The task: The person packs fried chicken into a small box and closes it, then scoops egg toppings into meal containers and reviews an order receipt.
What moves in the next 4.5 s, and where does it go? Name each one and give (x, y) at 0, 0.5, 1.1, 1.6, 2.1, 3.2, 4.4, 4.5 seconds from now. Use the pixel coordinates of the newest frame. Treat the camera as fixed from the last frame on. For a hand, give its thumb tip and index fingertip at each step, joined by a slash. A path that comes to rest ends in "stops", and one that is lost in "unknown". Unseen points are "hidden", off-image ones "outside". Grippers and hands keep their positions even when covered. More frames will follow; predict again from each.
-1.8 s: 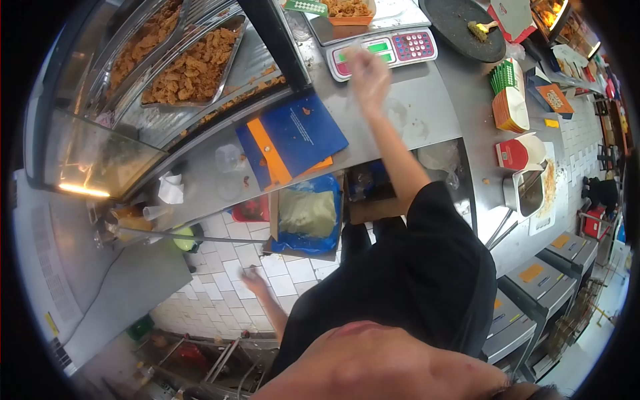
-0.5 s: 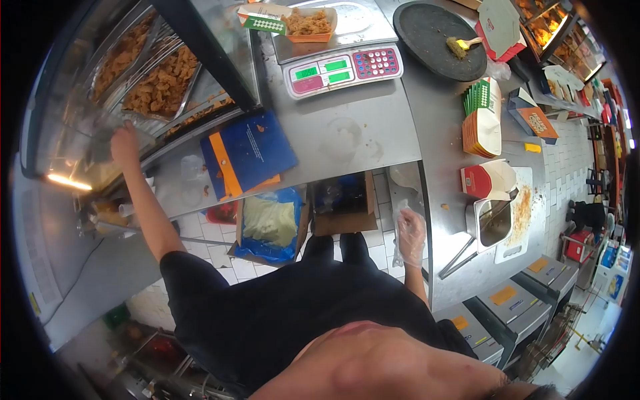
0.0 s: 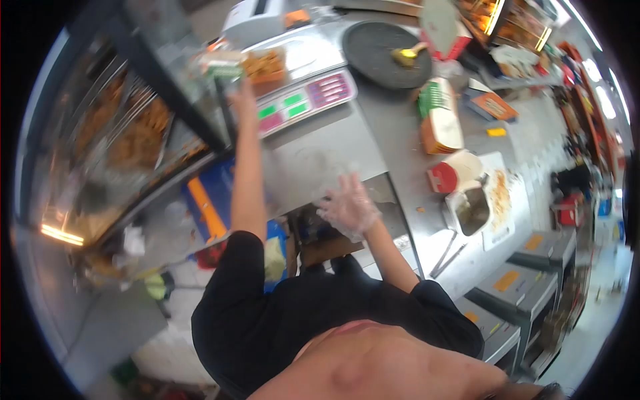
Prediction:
small green and orange chicken box: (255, 68) (258, 58) (367, 120) (504, 323) (534, 296) (569, 149) (548, 64) (548, 64)
left hand: (248, 84)/(240, 91) (241, 60)/(241, 65) (332, 116)/(332, 109) (503, 312)/(503, 308) (532, 290)/(535, 282) (567, 149)/(565, 142) (551, 78)/(549, 79) (552, 75)/(552, 78)
right hand: (350, 182)/(329, 180) (378, 203)/(361, 198) (414, 275)/(391, 260) (496, 350)/(490, 335) (533, 309)/(525, 300) (572, 158)/(566, 156) (558, 63)/(556, 61) (560, 69)/(556, 67)

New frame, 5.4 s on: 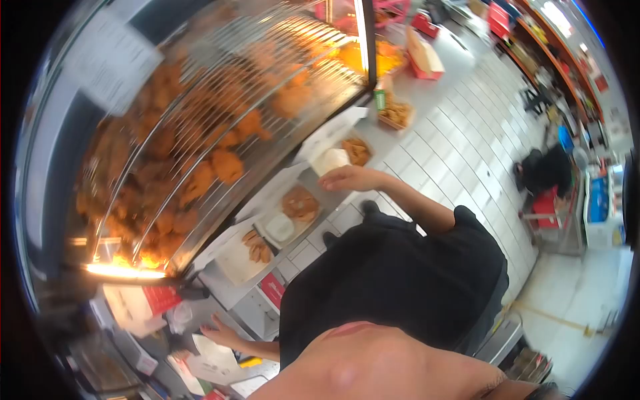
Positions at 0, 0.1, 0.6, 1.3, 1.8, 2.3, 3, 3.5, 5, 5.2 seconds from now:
small green and orange chicken box: (393, 110) (393, 110) (400, 100) (414, 83) (413, 91) (410, 78) (426, 56) (467, 42) (465, 48) (460, 44)
left hand: (210, 316)/(200, 323) (219, 273)/(209, 269) (405, 95)/(380, 84) (398, 89)/(396, 76) (407, 98)/(413, 82) (410, 89)/(398, 73) (440, 67)/(418, 60) (466, 61)/(454, 47) (454, 39)/(452, 42) (450, 40)/(448, 42)
right hand: (330, 189)/(322, 184) (362, 168)/(356, 161) (387, 79)/(381, 67) (440, 97)/(434, 75) (418, 107)/(418, 87) (411, 92)/(409, 78) (434, 66)/(422, 59) (483, 48)/(474, 35) (464, 38)/(459, 40) (458, 32)/(453, 33)

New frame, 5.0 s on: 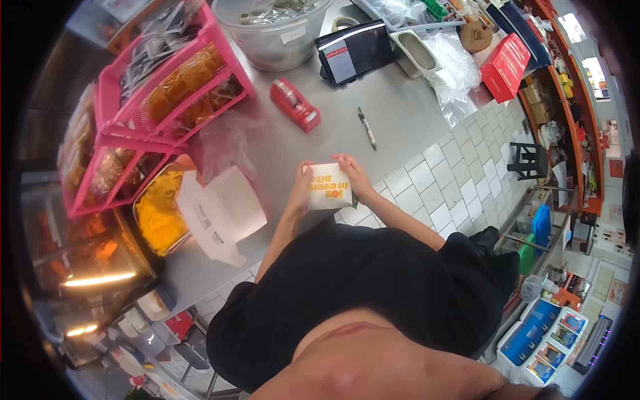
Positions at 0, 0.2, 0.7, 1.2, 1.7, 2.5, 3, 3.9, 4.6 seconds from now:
small green and orange chicken box: (328, 186) (329, 174) (319, 176) (336, 156) (336, 158) (340, 149) (347, 157) (345, 147) (351, 185)
left hand: (309, 166)/(314, 163) (312, 156)/(313, 153) (301, 157)/(304, 152) (317, 135)/(314, 130) (323, 140)/(314, 136) (336, 137)/(324, 131) (330, 140)/(324, 140) (330, 135)/(320, 134) (342, 173)/(325, 168)
right hand: (340, 158)/(333, 157) (335, 142)/(328, 138) (358, 51)/(360, 45) (350, 91)/(348, 74) (359, 87)/(359, 78) (353, 127)/(349, 122) (357, 113)/(343, 122) (366, 113)/(352, 113) (372, 151)/(355, 150)

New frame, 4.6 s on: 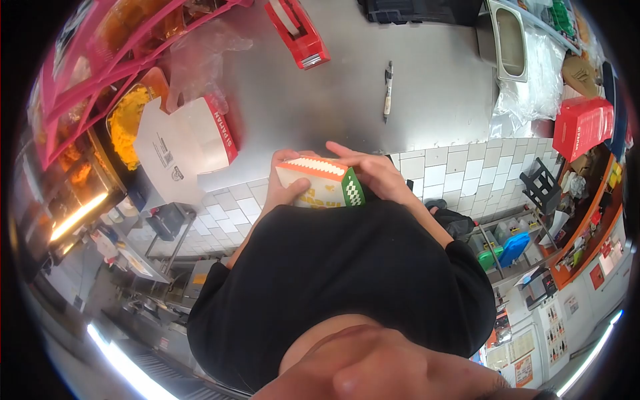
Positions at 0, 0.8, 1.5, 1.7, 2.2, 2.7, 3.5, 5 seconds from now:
small green and orange chicken box: (320, 184) (332, 100) (344, 138) (360, 154) (313, 133) (301, 129) stops
left hand: (308, 181)/(295, 154) (314, 88)/(306, 86) (328, 130)/(320, 122) (331, 182)/(327, 168) (264, 172)/(244, 151) (175, 250)/(171, 243) (78, 268)/(75, 264) (118, 251)/(119, 244)
right hand: (357, 174)/(338, 158) (309, 55)/(314, 26) (317, 80)/(323, 80) (339, 143)/(338, 141) (321, 168)/(312, 135) (163, 243)/(157, 239) (137, 192)/(145, 189) (89, 216)/(81, 204)

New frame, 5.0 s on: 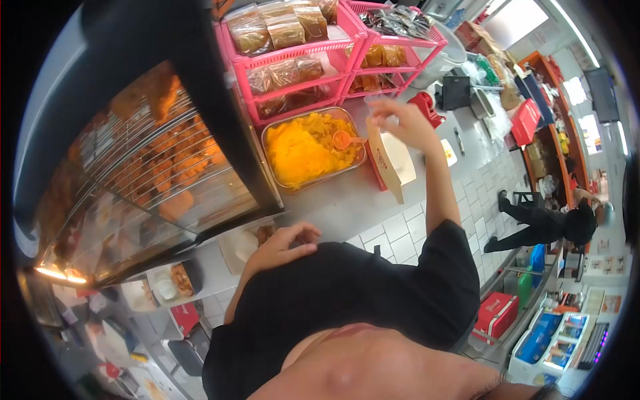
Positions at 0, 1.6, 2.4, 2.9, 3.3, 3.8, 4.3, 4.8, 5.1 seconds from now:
left hand: (314, 247)/(319, 236) (261, 268)/(262, 259) (297, 263)/(299, 257) (446, 233)/(446, 225) (483, 195)/(483, 192) (519, 149)/(518, 148) (518, 122)/(515, 123) (511, 112)/(510, 113) (510, 115)/(508, 116)
right hand: (378, 122)/(371, 106) (346, 13)/(341, 8) (403, 102)/(394, 93) (469, 218)/(465, 212) (500, 199)/(497, 192) (530, 163)/(528, 161) (527, 92)/(525, 91) (515, 75)/(514, 72) (511, 95)/(509, 93)

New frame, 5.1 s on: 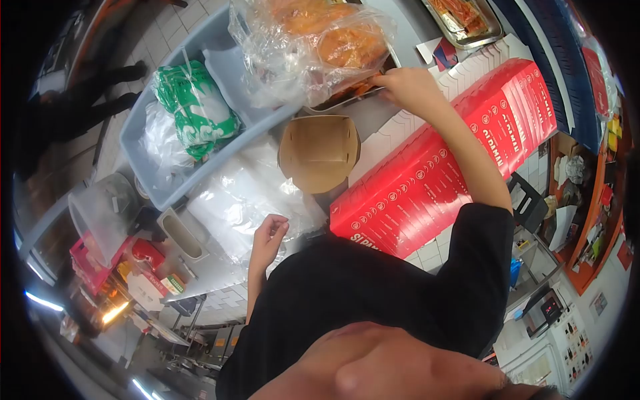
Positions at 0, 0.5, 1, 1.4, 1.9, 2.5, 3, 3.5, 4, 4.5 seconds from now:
orange sauce packet: (368, 84) (383, 106) (225, 327) (228, 313) (193, 317) (144, 299) stops
orange plastic scoop: (133, 275) (133, 275) (133, 275) (133, 275) (133, 275) (133, 275) (132, 274) (133, 273) (124, 279) (140, 314)
left hand: (286, 225)/(285, 222) (275, 240)/(274, 234) (263, 294)/(262, 287) (249, 339)/(247, 334) (216, 337)/(215, 333) (178, 324)/(179, 321) (150, 309)/(152, 306) (139, 287)/(140, 288) (147, 302)/(148, 300) (153, 310)/(153, 308)
right hand: (386, 91)/(379, 80) (401, 103)/(398, 93) (212, 348)/(210, 340) (219, 323)/(218, 320) (188, 325)/(189, 323) (148, 304)/(147, 303) (131, 278)/(131, 275) (133, 278)/(134, 274) (126, 284)/(127, 283) (140, 318)/(141, 316)

